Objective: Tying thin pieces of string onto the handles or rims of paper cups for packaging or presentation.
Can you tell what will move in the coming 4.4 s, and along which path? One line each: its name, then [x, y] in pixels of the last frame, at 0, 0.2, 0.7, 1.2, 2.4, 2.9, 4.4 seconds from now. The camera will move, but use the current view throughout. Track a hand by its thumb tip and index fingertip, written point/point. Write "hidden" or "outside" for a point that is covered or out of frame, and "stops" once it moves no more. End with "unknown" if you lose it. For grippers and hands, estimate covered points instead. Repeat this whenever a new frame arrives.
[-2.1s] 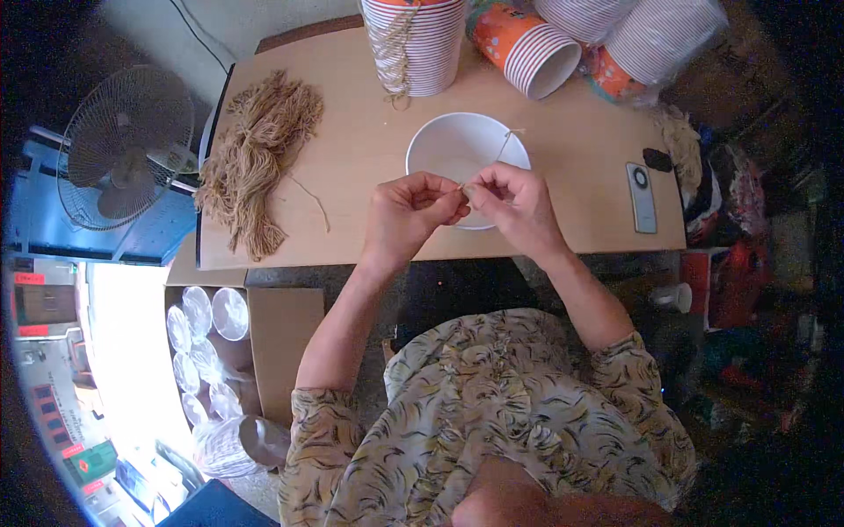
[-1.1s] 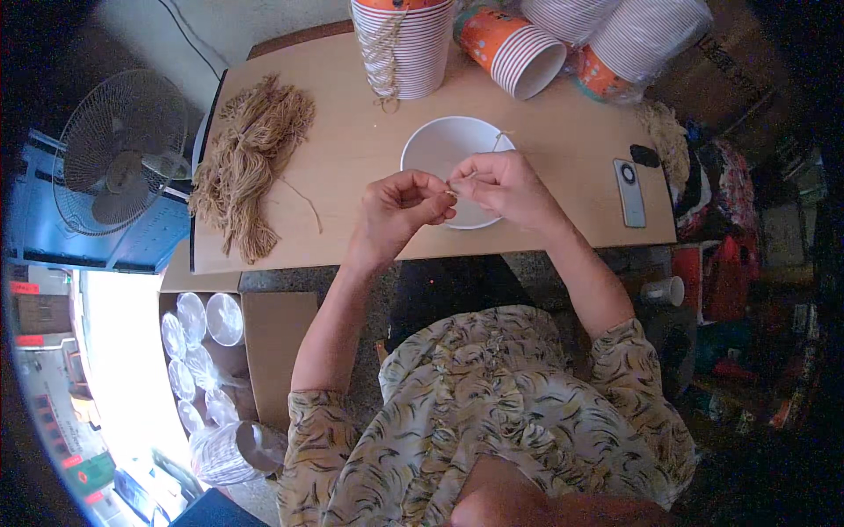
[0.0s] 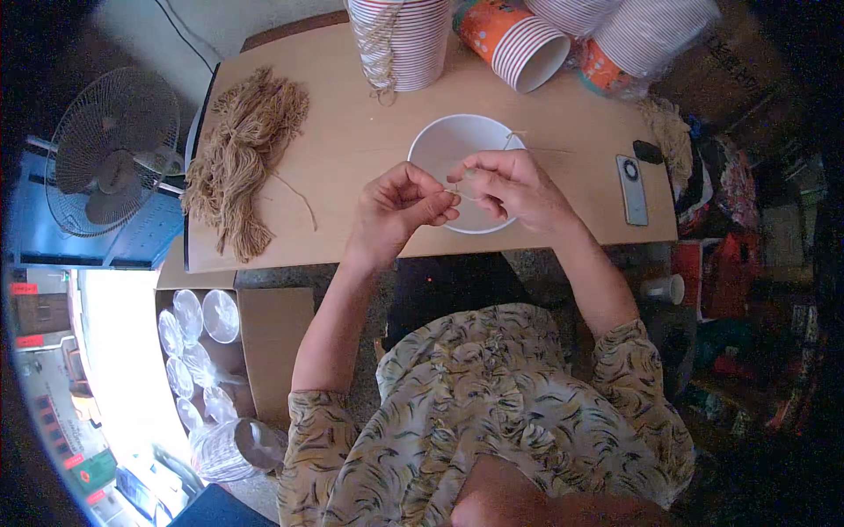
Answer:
orange paper cup: [462, 145] [462, 145] [462, 145] [462, 145] [462, 145] [404, 58] outside
piece of twine: [455, 194] [454, 189] [466, 185] [465, 182] [503, 153] hidden hidden
left hand: [446, 195]/[440, 194] [448, 196]/[442, 193] [449, 192]/[452, 187] [448, 194]/[454, 190] [439, 223]/[445, 215] [324, 145]/[332, 150] outside
right hand: [468, 177]/[460, 188] [463, 182]/[457, 189] [467, 180]/[466, 186] [470, 173]/[468, 177] [536, 147]/[531, 156] [555, 37]/outside unknown

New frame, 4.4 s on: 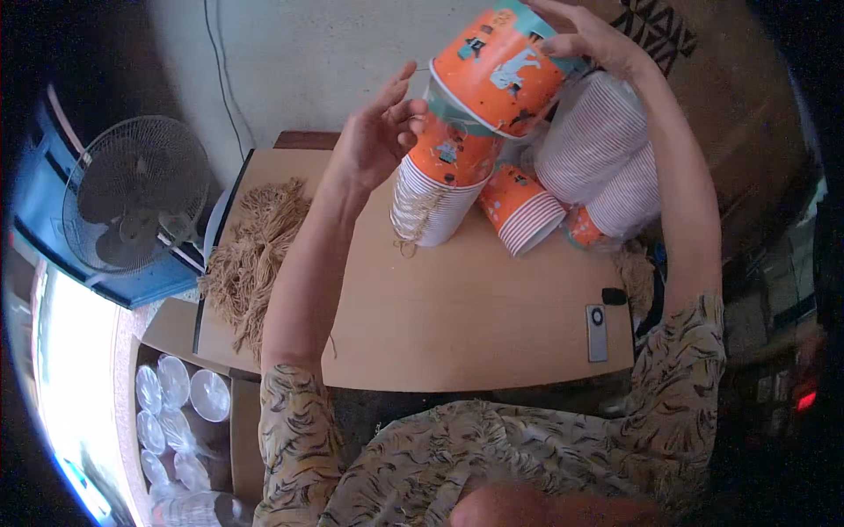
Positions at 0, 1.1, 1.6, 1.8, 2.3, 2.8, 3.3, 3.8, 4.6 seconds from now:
orange paper cup: [501, 69] [466, 116] [466, 118] [467, 120] [464, 124] [464, 126] [463, 128] [462, 138] [439, 105]
left hand: [397, 84]/[415, 69] [407, 174]/[414, 163] [441, 180]/[441, 185] [439, 187]/[438, 191] [410, 163]/[394, 139] [405, 154]/[395, 131] [401, 154]/[399, 134] [387, 147]/[399, 135] [388, 143]/[389, 135]
right hand: [544, 48]/outside [475, 108]/[450, 50] [475, 110]/[456, 51] [474, 114]/[454, 55] [470, 122]/[446, 61] [468, 121]/[451, 61] [467, 118]/[451, 61] [468, 120]/[447, 70] [474, 136]/[479, 128]

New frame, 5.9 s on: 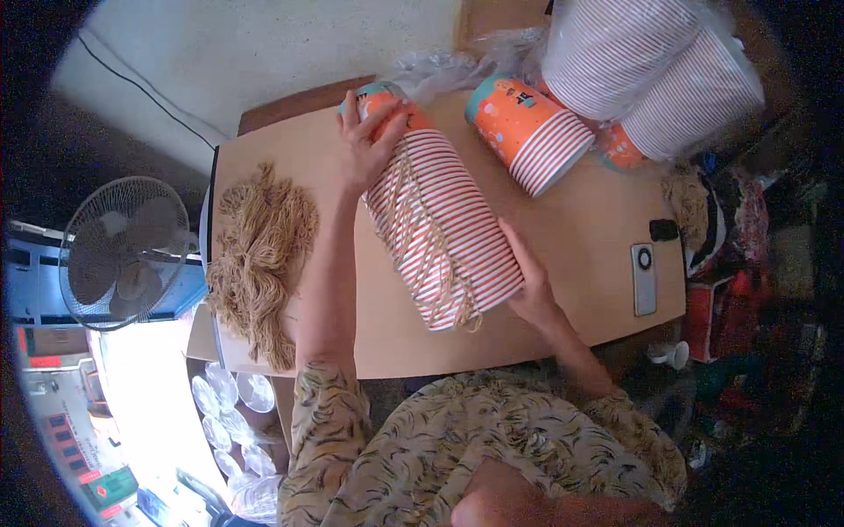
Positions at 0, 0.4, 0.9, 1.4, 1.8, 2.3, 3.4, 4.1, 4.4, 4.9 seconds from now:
orange paper cup: [385, 108] [385, 112] [386, 114] [385, 107] [379, 140] [383, 184] [372, 177] stops
tall stack of paper cups with strings: [442, 224] [436, 225] [438, 223] [441, 223] [452, 248] [488, 265] [483, 270] [480, 253] stops
left hand: [401, 122]/[395, 105] [392, 132]/[386, 111] [373, 141]/[366, 116] [392, 147]/[396, 123] [382, 204]/[381, 172] [422, 233]/[413, 211] [506, 190]/[491, 191] [513, 181]/[493, 190] [514, 180]/[484, 185] [512, 184]/[485, 186]
right hand: [491, 276]/[503, 221] [490, 263]/[501, 227] [494, 274]/[507, 227] [493, 263]/[498, 213] [528, 305]/[543, 294] [522, 332]/[526, 306] [567, 295]/[592, 253] [454, 282]/[497, 214] stops

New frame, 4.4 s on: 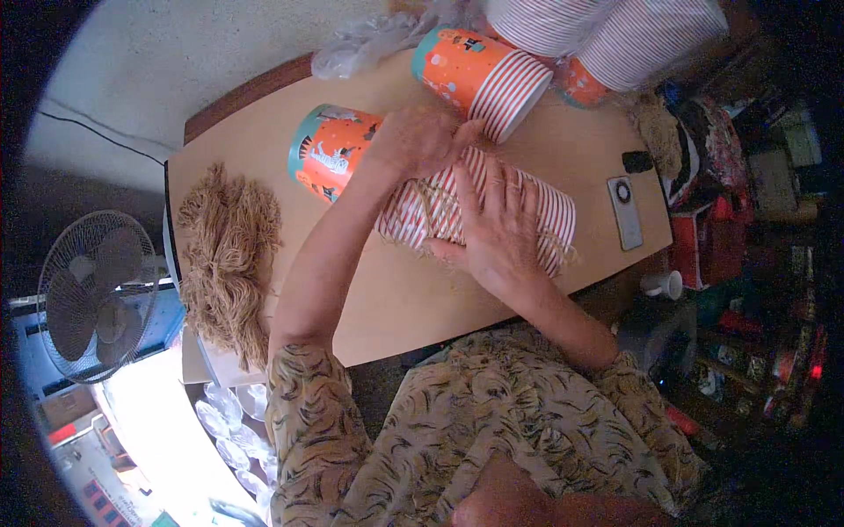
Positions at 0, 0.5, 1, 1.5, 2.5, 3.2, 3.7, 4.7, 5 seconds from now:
orange paper cup: [332, 149] [330, 151] [331, 152] [346, 155] [287, 69] [346, 107] [326, 139] [345, 138] [346, 138]
tall stack of paper cups with strings: [455, 208] [453, 207] [454, 209] [466, 205] [346, 183] [384, 236] [368, 261] [369, 229] [370, 232]
left hand: [478, 126]/[446, 138] [477, 131]/[448, 139] [473, 130]/[436, 137] [299, 224]/[287, 205] [239, 165]/[228, 116] [272, 194]/[241, 124] [409, 258]/[282, 180] [416, 216]/[314, 198] [418, 213]/[314, 198]
right hand: [436, 240]/[465, 162] [438, 239]/[461, 165] [436, 238]/[462, 163] [472, 151]/[474, 128] [383, 123]/[384, 46] [409, 185]/[398, 47] [378, 229]/outside [313, 229]/[222, 39] [313, 214]/[224, 28]

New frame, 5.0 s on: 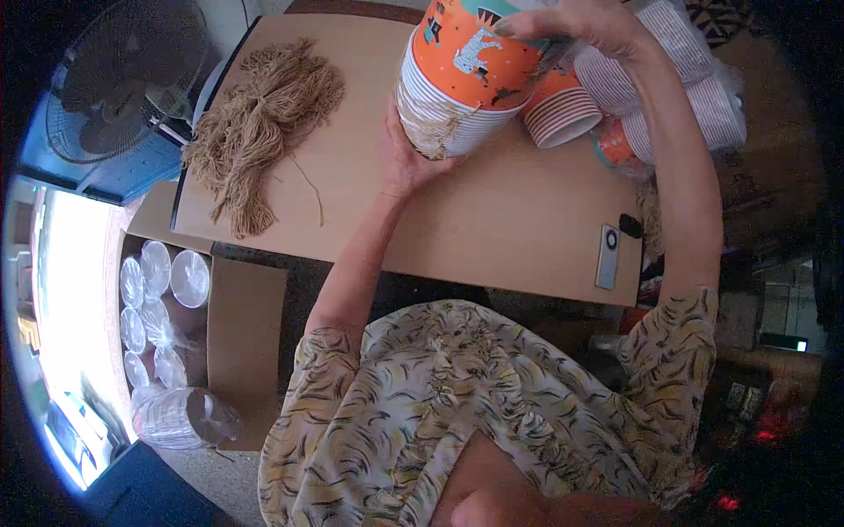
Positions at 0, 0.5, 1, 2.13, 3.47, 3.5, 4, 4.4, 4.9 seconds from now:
orange paper cup: [477, 50] [482, 43] [513, 49] [494, 44] outside outside [440, 13] [424, 44] [442, 44]
tall stack of paper cups with strings: [446, 121] [467, 114] [486, 111] [471, 115] [456, 99] [460, 98] [450, 117] [440, 148] [439, 145]
left hand: [459, 156]/[394, 94] [475, 140]/[397, 45] [496, 127]/[424, 42] [461, 93]/[422, 14] [426, 82]/[410, 50] [430, 77]/[414, 47] [412, 83]/[394, 54] [416, 106]/[394, 77] [402, 98]/[375, 83]
right hand: [503, 34]/outside [504, 28]/outside outside [523, 72]/[538, 25] [507, 59]/[514, 33] [512, 51]/[513, 29] [477, 60]/[471, 53] [450, 83]/[455, 64] [507, 174]/[495, 145]

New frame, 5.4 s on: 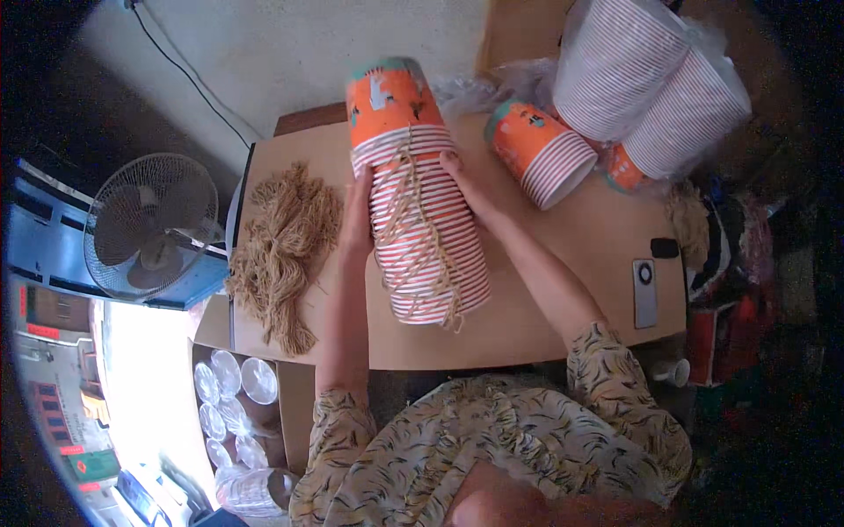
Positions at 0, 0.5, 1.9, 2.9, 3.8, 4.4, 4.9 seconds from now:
orange paper cup: [392, 100] [375, 102] [366, 74] stops
tall stack of paper cups with strings: [422, 217] [395, 197] [391, 170] stops
orange paper cup: hidden hidden [592, 196] [574, 285] [479, 282] [470, 290] [464, 268]
short stack of orange paper cups: [541, 153] [541, 153] [557, 181] [555, 188] stops
left hand: [361, 168]/[382, 160] [316, 166]/[331, 149] [521, 267]/[524, 239] [474, 253]/[483, 240] [436, 297]/[436, 272] [446, 301]/[442, 281] [359, 327]/[347, 326]
right hand: [440, 155]/[438, 145] [434, 195]/[440, 101] [579, 190]/[577, 194] [559, 325]/[566, 326] [517, 287]/[511, 278] [511, 235]/[507, 245] [509, 280]/[510, 268]

